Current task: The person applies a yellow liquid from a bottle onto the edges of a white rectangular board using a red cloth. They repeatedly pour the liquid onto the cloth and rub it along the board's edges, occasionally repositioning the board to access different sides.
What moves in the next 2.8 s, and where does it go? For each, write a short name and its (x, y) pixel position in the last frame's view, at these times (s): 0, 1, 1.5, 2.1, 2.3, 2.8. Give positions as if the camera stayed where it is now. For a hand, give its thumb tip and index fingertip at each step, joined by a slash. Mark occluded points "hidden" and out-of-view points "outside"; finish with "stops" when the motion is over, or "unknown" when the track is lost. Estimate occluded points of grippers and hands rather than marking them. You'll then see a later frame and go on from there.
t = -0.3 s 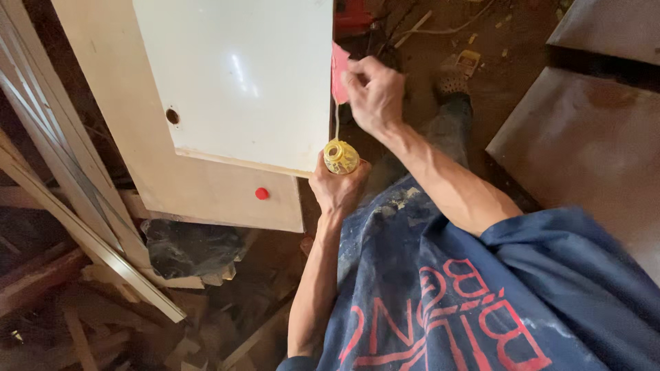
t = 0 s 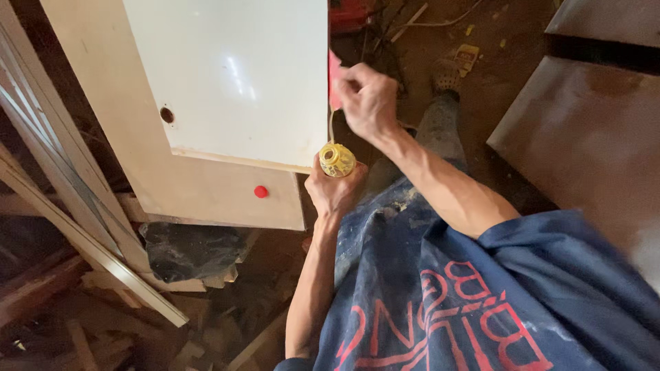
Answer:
yellow bottle: (336, 161) (330, 167) (330, 167) (334, 174) stops
red cloth: (335, 80) (340, 54) (326, 94) (334, 102) (337, 105) (343, 86)
left hand: (361, 164)/(332, 144) (356, 167)/(327, 150) (354, 166)/(327, 150) (357, 173)/(328, 155) (356, 177)/(330, 159) (356, 181)/(328, 161)
right hand: (343, 75)/(342, 76) (342, 56)/(342, 60) (334, 86)/(336, 90) (338, 100)/(336, 108) (341, 100)/(339, 105) (343, 85)/(339, 91)

